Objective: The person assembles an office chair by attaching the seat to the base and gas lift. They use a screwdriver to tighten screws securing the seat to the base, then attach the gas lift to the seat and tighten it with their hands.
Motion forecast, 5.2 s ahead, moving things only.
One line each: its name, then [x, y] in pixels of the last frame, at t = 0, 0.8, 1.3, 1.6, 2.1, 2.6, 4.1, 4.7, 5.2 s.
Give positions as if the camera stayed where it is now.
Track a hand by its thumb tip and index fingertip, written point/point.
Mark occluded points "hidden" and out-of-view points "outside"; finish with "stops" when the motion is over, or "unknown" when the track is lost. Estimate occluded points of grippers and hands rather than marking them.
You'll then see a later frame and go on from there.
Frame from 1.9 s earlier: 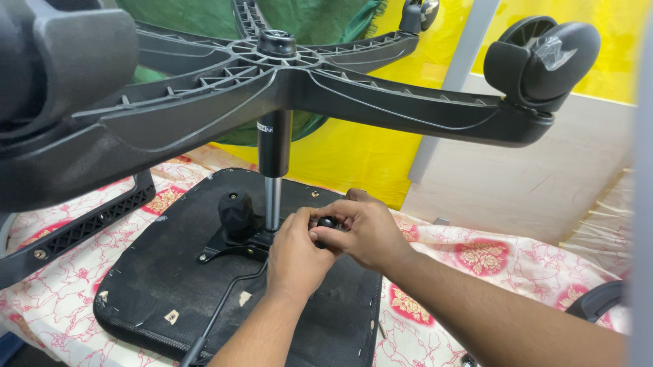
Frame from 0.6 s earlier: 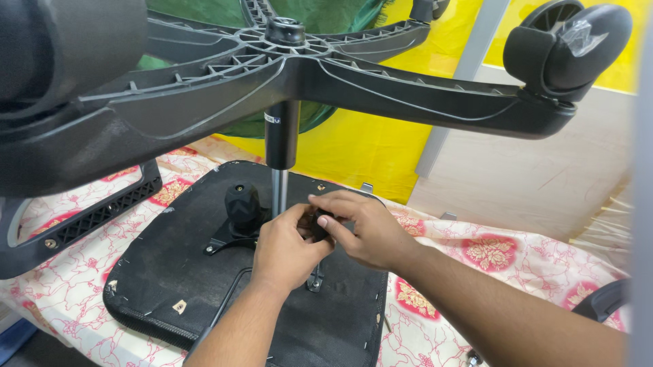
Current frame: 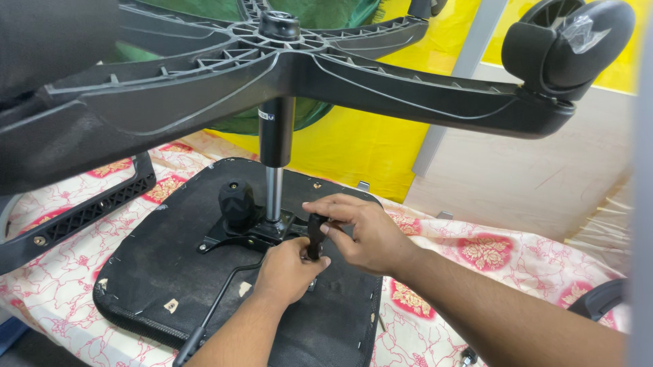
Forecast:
black-handled screwdriver: [314, 245] [317, 244] [318, 242] [320, 242] [316, 245] [376, 246] [509, 349] [516, 349] [511, 344]
left hand: [326, 263]/[315, 262] [320, 264]/[313, 259] [319, 262]/[314, 256] [319, 261]/[314, 257] [320, 265]/[314, 261] [315, 293]/[306, 268] [387, 342]/[387, 336] [401, 328]/[403, 317] [393, 278]/[385, 275]
right hand: [327, 229]/[304, 208] [314, 230]/[314, 204] [329, 223]/[314, 199] [327, 223]/[314, 201] [305, 239]/[313, 210] [413, 202]/[406, 205] outside [519, 365]/outside [411, 277]/[394, 285]

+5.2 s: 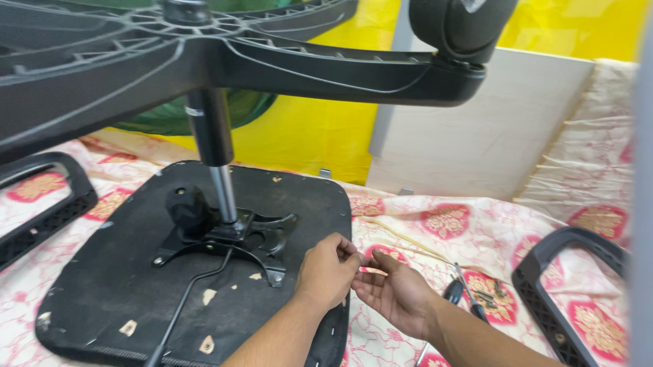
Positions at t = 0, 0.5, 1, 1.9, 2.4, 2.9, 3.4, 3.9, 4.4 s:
black office chair (seat, gas lift and wheeled base): [210, 133] [210, 133] [210, 133] [246, 137] [255, 145] [240, 136] [245, 137] [254, 141] [256, 145]
small metal screw: [361, 268] [302, 266] hidden hidden hidden hidden hidden hidden hidden
left hand: [358, 257]/[351, 255] [290, 267]/[288, 265] [252, 259]/[229, 247] [266, 252]/[231, 236] [274, 263]/[235, 246] [241, 275]/[203, 229] [231, 276]/[222, 225] [229, 272]/[238, 220] [232, 268]/[242, 217]
right hand: [378, 253]/[362, 263] [309, 250]/[297, 266] [339, 244]/[321, 244] [232, 183]/[233, 173] [228, 188]/[233, 173] [216, 182]/[232, 170] [219, 180]/[241, 175] [226, 181]/[243, 179] [228, 184]/[244, 182]

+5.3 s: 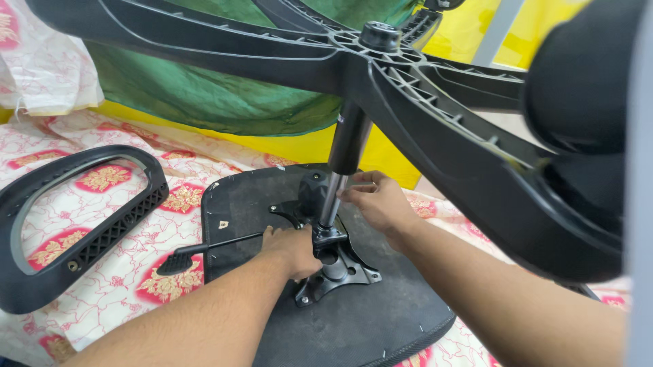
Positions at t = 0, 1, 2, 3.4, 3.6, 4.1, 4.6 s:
black office chair (seat, gas lift and wheeled base): [349, 143] [374, 166] [369, 146] stops
screwdriver with glossy black handle: hidden [554, 265] [554, 265] [554, 265] [554, 265] [554, 265] [541, 291]
small metal screw: hidden hidden [384, 276] [370, 275] [365, 276] stops
left hand: [311, 266]/[305, 228] [372, 312]/[330, 279] [376, 299]/[361, 253] [377, 291]/[367, 269] [377, 279]/[366, 274] [371, 280]/[366, 269] [369, 279]/[359, 278]
right hand: [340, 195]/[352, 180] [432, 281]/[425, 282] [392, 277]/[389, 273] [380, 278]/[376, 273] [381, 275]/[371, 275] [463, 267]/[464, 268] [481, 303]/[494, 306]

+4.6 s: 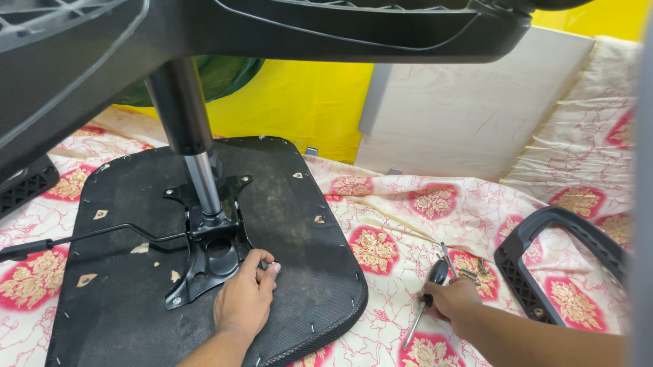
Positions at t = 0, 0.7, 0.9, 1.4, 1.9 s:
screwdriver with glossy black handle: [428, 297] [319, 215] [265, 221] [219, 230] [233, 236]
right hand: [424, 287]/[441, 289] [343, 202]/[382, 151] [319, 204]/[355, 147] [286, 221]/[299, 158] [266, 214]/[259, 183]

